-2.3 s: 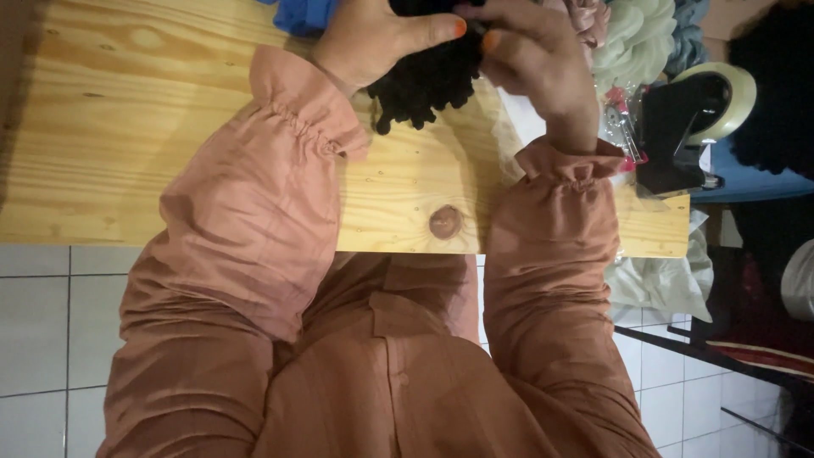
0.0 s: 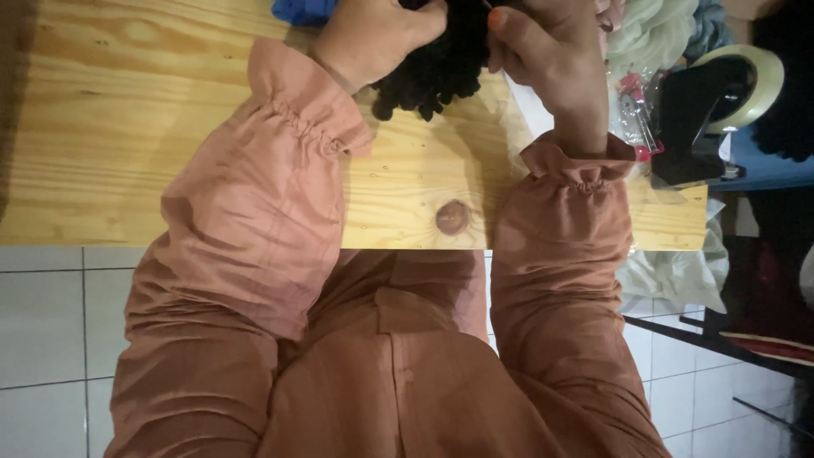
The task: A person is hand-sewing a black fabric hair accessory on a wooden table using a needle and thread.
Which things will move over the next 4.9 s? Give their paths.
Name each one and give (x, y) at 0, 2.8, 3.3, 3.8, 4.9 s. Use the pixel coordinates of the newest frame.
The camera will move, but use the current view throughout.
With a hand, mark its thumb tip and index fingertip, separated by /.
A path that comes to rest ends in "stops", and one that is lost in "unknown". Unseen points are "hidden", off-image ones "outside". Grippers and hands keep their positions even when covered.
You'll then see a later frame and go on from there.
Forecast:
black ruffled fabric scrunchie: (432, 57) (452, 48) (450, 51) (446, 46) (442, 30)
small metal sewing tool with dark handle: (488, 6) hidden hidden (504, 1) outside
left hand: (440, 2)/(414, 12) outside unknown
right hand: (492, 9)/(496, 43) (509, 8)/(516, 69) outside/(508, 65) (513, 3)/(485, 2) outside

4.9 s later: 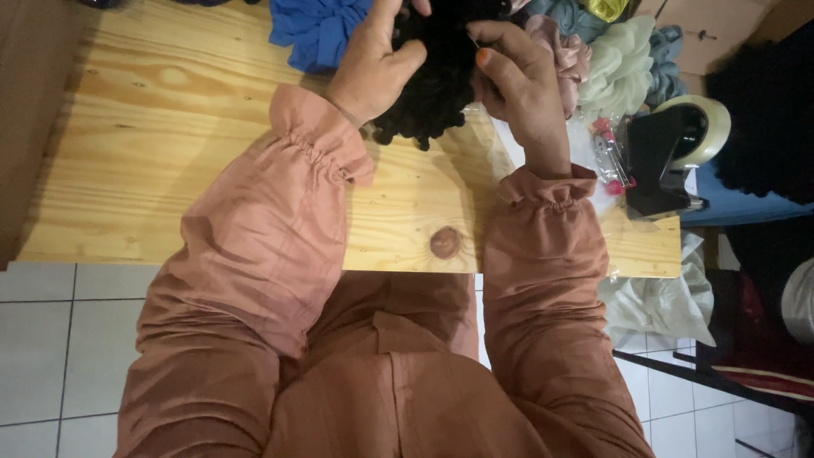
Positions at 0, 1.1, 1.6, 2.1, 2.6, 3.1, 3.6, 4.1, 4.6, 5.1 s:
black ruffled fabric scrunchie: (430, 79) (428, 87) (429, 87) (431, 92) (432, 92) (433, 93) (437, 94) (438, 96) (436, 97) (437, 86)
small metal sewing tool with dark handle: (477, 45) (470, 60) (469, 59) (461, 61) (467, 60) (477, 57) (480, 58) (463, 61) (462, 61) (485, 56)
left hand: (415, 47)/(425, 14) (428, 24)/(425, 9) (421, 16)/(417, 14) unknown
right hand: (483, 46)/(466, 37) (480, 64)/(456, 44) (476, 61)/(451, 41) (470, 64)/(448, 44) (475, 64)/(449, 54) (488, 60)/(462, 62) (488, 63)/(461, 50) (475, 67)/(451, 52) (473, 71)/(448, 57) (490, 60)/(465, 46)

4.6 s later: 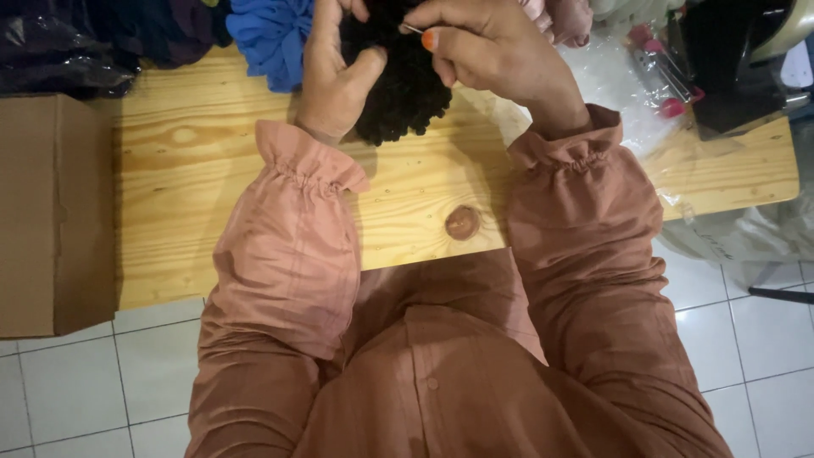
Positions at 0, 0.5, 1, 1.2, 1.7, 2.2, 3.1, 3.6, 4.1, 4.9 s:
black ruffled fabric scrunchie: (402, 79) (396, 68) (398, 77) (397, 72) (413, 40) (404, 56) (409, 54) (406, 63) (413, 68) (413, 70)
small metal sewing tool with dark handle: (417, 32) (434, 20) (416, 49) (423, 36) outside (417, 18) outside (432, 37) (431, 18) hidden
left hand: (377, 48)/(364, 21) (370, 48)/(357, 21) (378, 17)/(355, 31) (369, 23)/(343, 32) (386, 9)/outside (377, 23)/(359, 10) (393, 40)/outside (394, 21)/outside (395, 24)/(387, 12) (379, 32)/(376, 15)
right hand: (431, 38)/(403, 32) (437, 23)/(412, 16) (423, 50)/(395, 33) (427, 38)/(401, 30) outside (430, 15)/(409, 11) (449, 2)/outside (437, 39)/(411, 26) (442, 17)/(439, 47) (447, 5)/(468, 62)

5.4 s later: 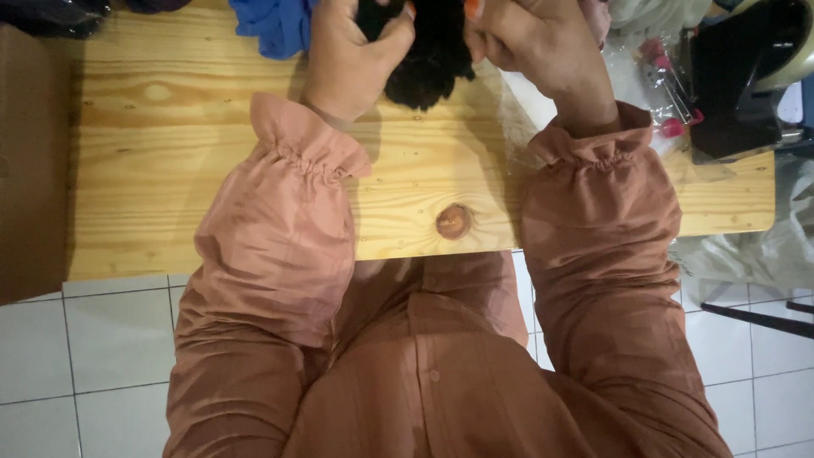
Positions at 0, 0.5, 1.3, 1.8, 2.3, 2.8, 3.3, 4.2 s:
black ruffled fabric scrunchie: (430, 48) (426, 42) (426, 46) (432, 48) (427, 35) (430, 31) (435, 37) (428, 46)
small metal sewing tool with dark handle: hidden hidden hidden hidden outside outside outside (460, 3)
left hand: (406, 8)/(390, 18) (419, 3)/outside (421, 7)/outside (419, 21)/(377, 39) outside outside outside/(380, 3) (410, 2)/outside
right hand: outside/(485, 62) outside/(474, 58) (457, 2)/(470, 60) (471, 23)/(486, 54) outside/(486, 48) (479, 1)/outside outside outside

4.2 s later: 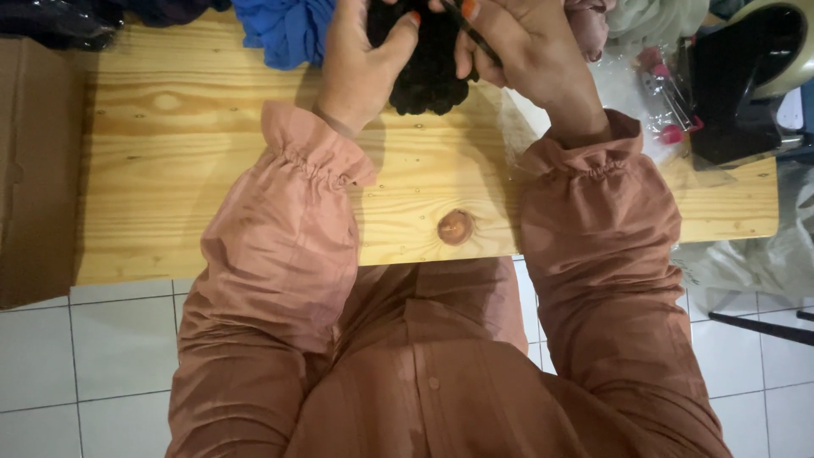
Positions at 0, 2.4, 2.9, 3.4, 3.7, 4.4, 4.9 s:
small metal sewing tool with dark handle: (458, 15) (474, 5) (459, 30) (445, 53) (452, 48) (472, 34) (470, 6)
right hand: outside/(437, 12) (480, 13)/(488, 63) (474, 7)/(485, 36) (452, 58)/(464, 78) outside/(509, 50) (474, 6)/(470, 38) (479, 13)/(465, 20)

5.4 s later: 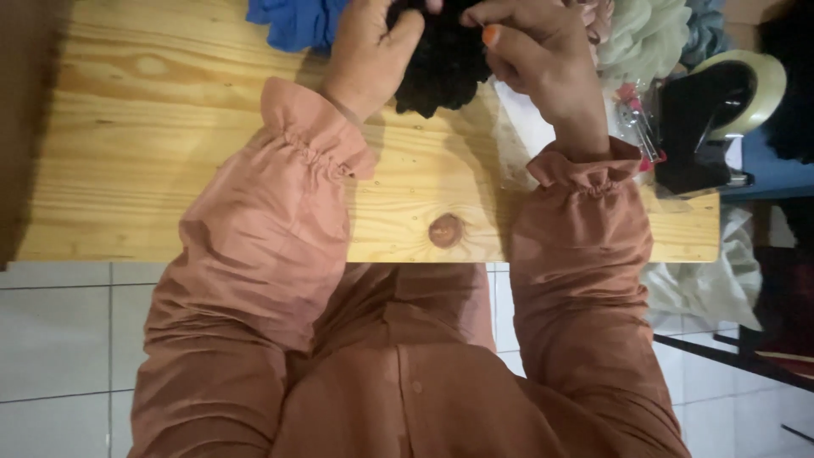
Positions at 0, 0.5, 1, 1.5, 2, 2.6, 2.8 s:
small metal sewing tool with dark handle: (483, 24) (487, 25) (471, 39) (456, 52) (485, 28) (494, 22) (491, 18)
left hand: (414, 17)/(428, 10) (444, 33)/(415, 26) (415, 14)/(400, 15) (410, 27)/(441, 8) (446, 28)/(427, 23) (417, 33)/(419, 18) (405, 26)/(410, 7)
right hand: (488, 26)/(470, 24) (496, 27)/(469, 12) (517, 19)/(511, 65) (467, 59)/(444, 25) (492, 32)/(466, 21) (504, 23)/(475, 20) (499, 23)/(472, 12)

